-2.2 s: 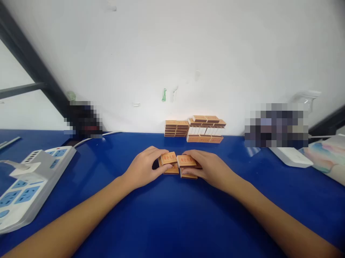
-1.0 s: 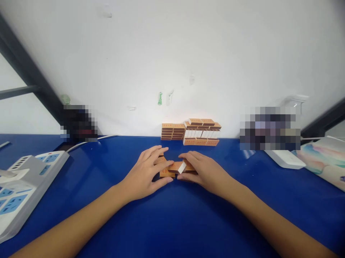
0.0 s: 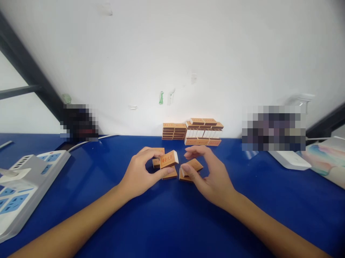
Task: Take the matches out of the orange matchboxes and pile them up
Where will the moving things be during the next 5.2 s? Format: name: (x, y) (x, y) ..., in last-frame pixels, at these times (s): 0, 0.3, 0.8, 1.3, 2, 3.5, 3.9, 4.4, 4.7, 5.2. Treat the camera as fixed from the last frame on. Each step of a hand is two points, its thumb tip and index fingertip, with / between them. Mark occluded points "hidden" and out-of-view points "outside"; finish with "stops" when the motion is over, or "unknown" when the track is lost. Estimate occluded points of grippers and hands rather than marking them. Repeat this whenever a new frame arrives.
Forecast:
orange matchbox sleeve: (169, 159) (169, 164) (170, 166) (188, 155) (210, 153) stops
white matchbox tray: (176, 157) (171, 161) (161, 169) (171, 161) (174, 191) (175, 185) stops
orange matchbox sleeve: (194, 166) (194, 166) (194, 166) (194, 166) (194, 166) (180, 175) (183, 173) (174, 167) (169, 162) (170, 165)
bunch of red-tipped matches: hidden hidden (160, 169) (170, 161) (174, 191) (175, 185) stops
left hand: (171, 168)/(165, 158) (173, 172)/(168, 159) (176, 174)/(170, 160) (172, 169)/(168, 155) (175, 199)/(170, 190) (173, 180)/(172, 173) (172, 180)/(174, 170) (174, 173)/(172, 159) (173, 168)/(170, 155) (176, 172)/(172, 159)
right hand: (186, 165)/(187, 151) (180, 170)/(179, 160) (181, 165)/(180, 168) (196, 149)/(196, 157) (203, 162)/(197, 150) (177, 185)/(180, 172) (179, 180)/(182, 167) (182, 172)/(181, 153) (179, 166)/(179, 159) (178, 168)/(179, 162)

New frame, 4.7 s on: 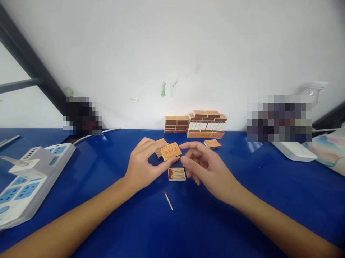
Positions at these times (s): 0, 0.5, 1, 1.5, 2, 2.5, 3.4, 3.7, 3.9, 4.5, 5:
orange matchbox sleeve: (171, 152) (172, 155) (176, 152) (177, 152) (177, 154) (178, 154) (178, 154) (178, 154) (178, 154) (183, 149) (186, 146)
right hand: (182, 156)/(181, 149) (180, 157)/(181, 153) (189, 148)/(192, 143) (189, 146)/(186, 149) (187, 147)/(184, 156) (187, 148)/(185, 156) (188, 147)/(186, 157) (187, 148)/(188, 158) (187, 148)/(190, 158) (192, 144)/(194, 154) (195, 139)/(196, 150)

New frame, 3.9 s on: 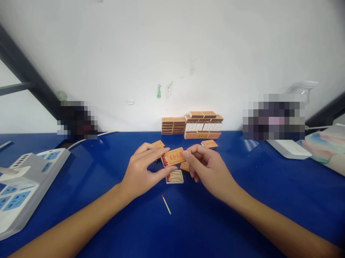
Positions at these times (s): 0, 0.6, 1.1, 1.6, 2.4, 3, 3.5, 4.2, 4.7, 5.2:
orange matchbox sleeve: (210, 144) (210, 144) (210, 144) (210, 144) (210, 144) (212, 145) (230, 132) (225, 132) stops
orange matchbox sleeve: (175, 156) (180, 151) (182, 148) (186, 148) (208, 141) (212, 141) (230, 129) (225, 129) stops
bunch of red-tipped matches: (165, 159) (168, 156) stops
right hand: (183, 151)/(187, 160) (188, 146)/(191, 156) (191, 141)/(193, 152) (190, 143)/(195, 153) (210, 135)/(219, 134) (207, 143)/(211, 140) (223, 131)/(231, 126) (221, 134)/(226, 129) (219, 133)/(227, 129) (224, 133)/(225, 130)

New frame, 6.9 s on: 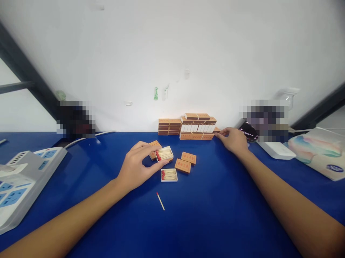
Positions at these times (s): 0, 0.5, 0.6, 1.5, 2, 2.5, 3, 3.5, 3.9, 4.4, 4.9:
white matchbox tray: (169, 175) (169, 175) (169, 175) (169, 175) (167, 176) (189, 142) (189, 143) (178, 144) (174, 145) (174, 148) (174, 148)
white matchbox tray: (164, 154) (163, 152) (161, 150) (162, 151) (161, 151) (161, 151) (161, 152) (161, 152) (169, 163) (165, 164) (163, 163)
single red-tipped match: (160, 201) (160, 201) (160, 201) (163, 181) hidden hidden hidden hidden hidden hidden hidden
bunch of red-tipped matches: (169, 175) (169, 175) (169, 175) (169, 175) (167, 176) (189, 143) (188, 144) (178, 144) (172, 145) (172, 151) (171, 154)
bunch of red-tipped matches: (164, 154) (163, 152) (161, 150) (162, 151) (161, 151) (161, 151) (161, 152) (161, 152) (169, 163) (165, 164) (163, 163)
left hand: (167, 160)/(163, 147) (164, 158)/(162, 145) (162, 157)/(160, 144) (162, 156)/(160, 145) (160, 156)/(159, 144) (160, 156)/(159, 144) (160, 157)/(160, 145) (162, 157)/(160, 146) (169, 170)/(168, 157) (164, 171)/(163, 162) (163, 169)/(162, 161)
right hand: (215, 133)/(219, 135) (213, 131)/(214, 134) (199, 140)/(200, 143) (167, 183)/(171, 187) (174, 182)/(173, 176) (191, 146)/(193, 141) (189, 146)/(193, 144) (179, 148)/(183, 142) (174, 149)/(179, 142) (177, 146)/(179, 146) (178, 148)/(180, 147)

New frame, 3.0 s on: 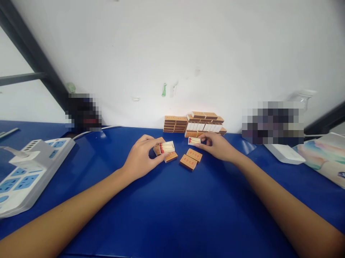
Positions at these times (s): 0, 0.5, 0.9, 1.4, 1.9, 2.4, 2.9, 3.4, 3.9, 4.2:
white matchbox tray: (195, 141) (184, 141) (180, 142) (180, 145) (180, 145) (183, 141) (197, 141) (210, 143) (212, 146) (212, 146)
white matchbox tray: (167, 148) (167, 148) (175, 159) (170, 160) (169, 159) (169, 158) (171, 155) (172, 155) (175, 157) (175, 157)
bunch of red-tipped matches: (195, 141) (184, 141) (179, 142) (179, 147) stops
bunch of red-tipped matches: (167, 148) (167, 148) (174, 159) (170, 160) (168, 159) (169, 158) (171, 155) (171, 155) (175, 157) (174, 156)
left hand: (166, 153)/(166, 141) (168, 153)/(167, 142) (174, 166)/(174, 153) (169, 167)/(168, 158) (168, 164)/(167, 156) (168, 163)/(167, 154) (169, 161)/(170, 150) (169, 161)/(170, 151) (174, 165)/(176, 153) (173, 165)/(175, 149)
right hand: (194, 144)/(198, 142) (184, 145)/(188, 140) (179, 146)/(184, 140) (182, 144)/(184, 143) (184, 145)/(185, 144) (187, 141)/(189, 140) (200, 136)/(203, 141) (209, 145)/(211, 147) (179, 151)/(176, 157) (179, 150)/(178, 156)

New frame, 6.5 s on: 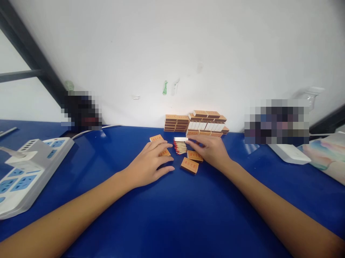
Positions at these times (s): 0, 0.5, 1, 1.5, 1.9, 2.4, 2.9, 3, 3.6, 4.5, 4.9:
white matchbox tray: (181, 140) (199, 133) (216, 141) stops
orange matchbox sleeve: (195, 156) (195, 156) (195, 156) (189, 147) (177, 158) (174, 149) (173, 150) (173, 150) (179, 152) (217, 132) (227, 126)
white matchbox tray: hidden hidden hidden hidden hidden hidden (162, 156) (163, 155) (169, 156) (173, 175) (172, 178)
left hand: (173, 169)/(174, 160) (171, 165)/(175, 158) (170, 161)/(174, 154) (174, 162)/(176, 148) (179, 168)/(183, 148) (173, 155)/(173, 145) (172, 156)/(173, 145) (173, 157)/(174, 146) (179, 164)/(176, 147) (173, 182)/(171, 174) (172, 186)/(167, 177)
right hand: (188, 142)/(185, 139) (204, 133)/(206, 136) (211, 143)/(213, 144) (190, 152)/(193, 149) (172, 161)/(176, 155) (187, 143)/(188, 142) (181, 149)/(179, 149) (184, 146)/(181, 148) (185, 146)/(187, 158) unknown

